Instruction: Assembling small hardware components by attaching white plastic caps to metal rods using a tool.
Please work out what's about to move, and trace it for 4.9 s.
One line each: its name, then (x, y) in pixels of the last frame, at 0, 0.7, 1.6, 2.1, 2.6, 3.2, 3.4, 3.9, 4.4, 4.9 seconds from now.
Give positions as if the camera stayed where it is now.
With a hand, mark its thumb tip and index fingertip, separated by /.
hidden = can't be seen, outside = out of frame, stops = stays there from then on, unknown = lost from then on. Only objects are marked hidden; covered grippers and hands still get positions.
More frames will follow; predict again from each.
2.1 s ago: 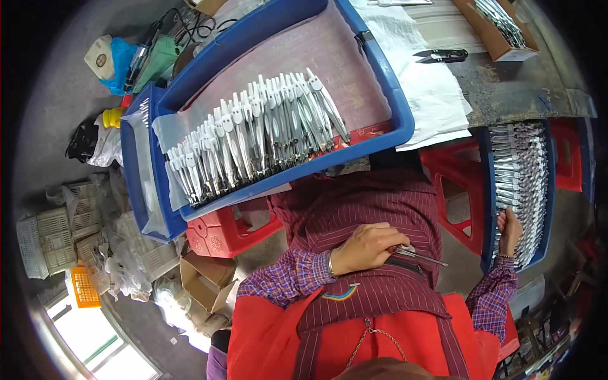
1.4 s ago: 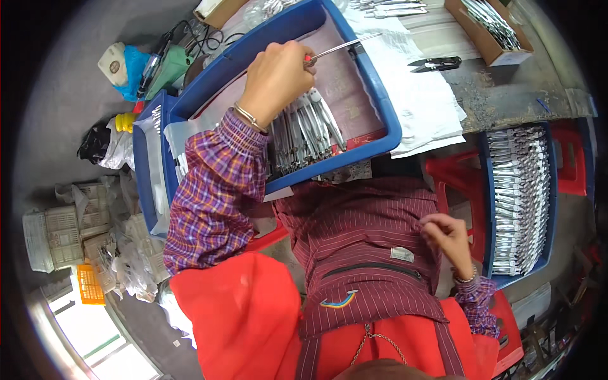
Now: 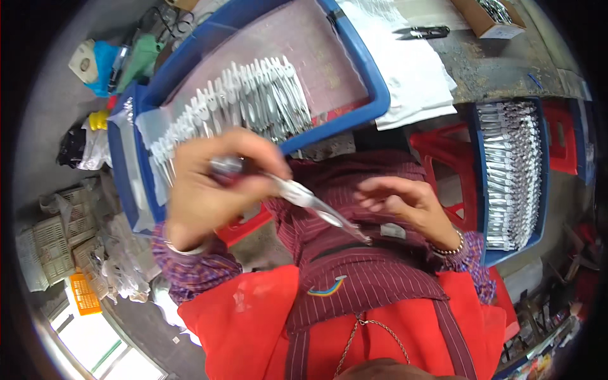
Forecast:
red-handled screwdriver: (226, 167) (358, 216) (351, 213) (332, 212) (353, 198) (345, 203) (346, 203) (347, 202) (348, 193) (359, 209)
metal drawing compass with white cap: (321, 209) (414, 194) (396, 195) (392, 195) (387, 194) (385, 193) (384, 195) (381, 191) (377, 187) (490, 216)
left hand: (275, 186)/(274, 171) (347, 241)/(355, 214) (340, 219)/(348, 211) (340, 210)/(348, 195) (343, 217)/(348, 201) (341, 214)/(343, 197) (341, 207)/(346, 203) (340, 214)/(344, 201) (334, 211)/(340, 193) (345, 224)/(352, 209)
right hand: (382, 201)/(364, 186) (403, 193)/(400, 182) (389, 194)/(387, 186) (380, 193)/(380, 186) (382, 190)/(379, 189) (380, 188)/(377, 187) (379, 191)/(378, 186) (378, 190)/(380, 188) (384, 188)/(379, 184) (506, 205)/(498, 201)

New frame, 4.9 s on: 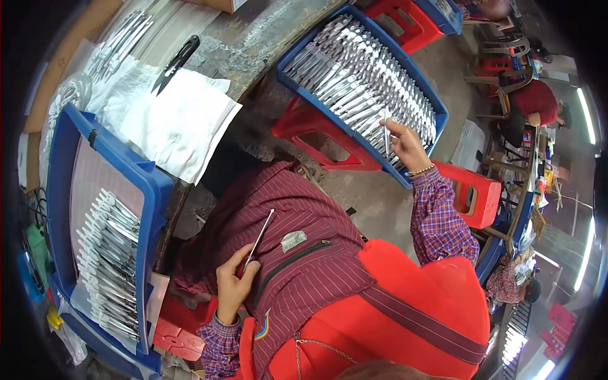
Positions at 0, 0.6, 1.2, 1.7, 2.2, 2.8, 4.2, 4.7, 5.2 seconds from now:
red-handled screwdriver: (257, 242) (258, 243) (260, 242) (262, 236) (264, 234) (267, 226) hidden (93, 186) (107, 164)
metal drawing compass with white cap: (388, 139) (368, 122) (371, 120) hidden hidden hidden hidden hidden hidden
left hand: (256, 263)/(251, 246) (259, 261)/(254, 245) (263, 258)/(258, 242) (267, 253)/(260, 239) (271, 246)/(262, 231) (273, 238)/(266, 222) outside (91, 197)/(90, 172) (100, 191)/(102, 173)
right hand: (390, 121)/(380, 124) (375, 113)/(373, 122) (375, 114)/(375, 125) outside unknown

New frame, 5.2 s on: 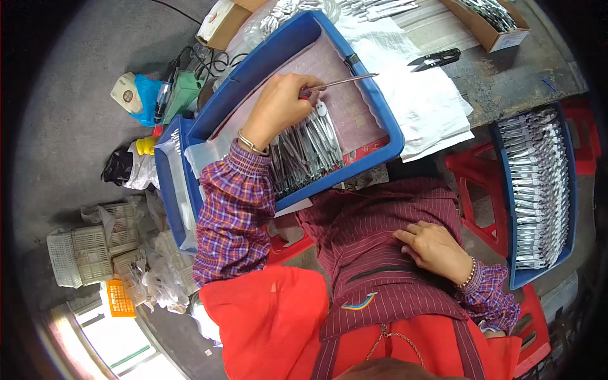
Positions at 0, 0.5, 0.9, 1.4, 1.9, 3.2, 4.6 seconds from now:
red-handled screwdriver: (333, 84) (311, 60) (179, 91) (260, 251) (348, 227) (368, 214) (376, 214)
metal drawing compass with white cap: hidden hidden (288, 123) (347, 256) (385, 248) (392, 244) (405, 228)
left hand: (313, 97)/(321, 86) (308, 92)/(318, 83) (232, 102)/(233, 87) (319, 240)/(320, 235) (366, 234)/(371, 228) (384, 233)/(388, 225) (388, 233)/(388, 233)
right hand: (408, 251)/(401, 235) (406, 248)/(402, 236) (407, 243)/(403, 235) (416, 225)/(411, 228) (440, 188)/(440, 212) (414, 213)/(407, 216) (395, 236)/(397, 223)

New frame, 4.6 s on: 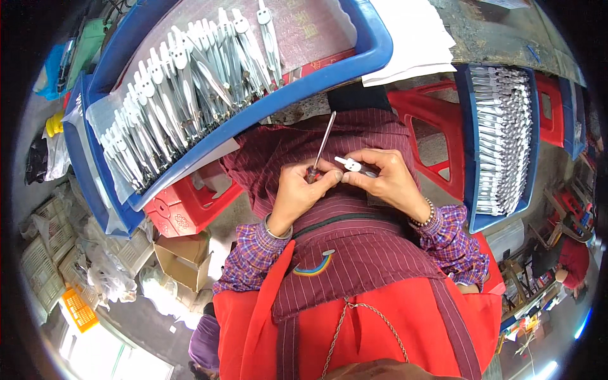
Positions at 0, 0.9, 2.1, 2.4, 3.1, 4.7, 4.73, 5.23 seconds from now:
red-handled screwdriver: (320, 152) (322, 146) (316, 143) (318, 142) (326, 170) (332, 163) (331, 164) (323, 162)
metal drawing compass with white cap: (359, 168) (370, 157) (367, 159) (367, 160) (374, 148) (371, 140) (370, 140) (366, 142)
left hand: (337, 174)/(337, 174) (340, 171)/(339, 166) (335, 169)/(328, 163) (334, 169)/(333, 163) (323, 192)/(324, 167) (325, 182)/(325, 163) (325, 181)/(325, 163) (317, 175)/(318, 160)
right hand: (347, 178)/(348, 162) (360, 165)/(358, 154) (358, 166)/(356, 157) (359, 165)/(358, 157) (367, 152)/(363, 141) (366, 142)/(361, 135) (366, 143)/(361, 136) (363, 146)/(359, 140)

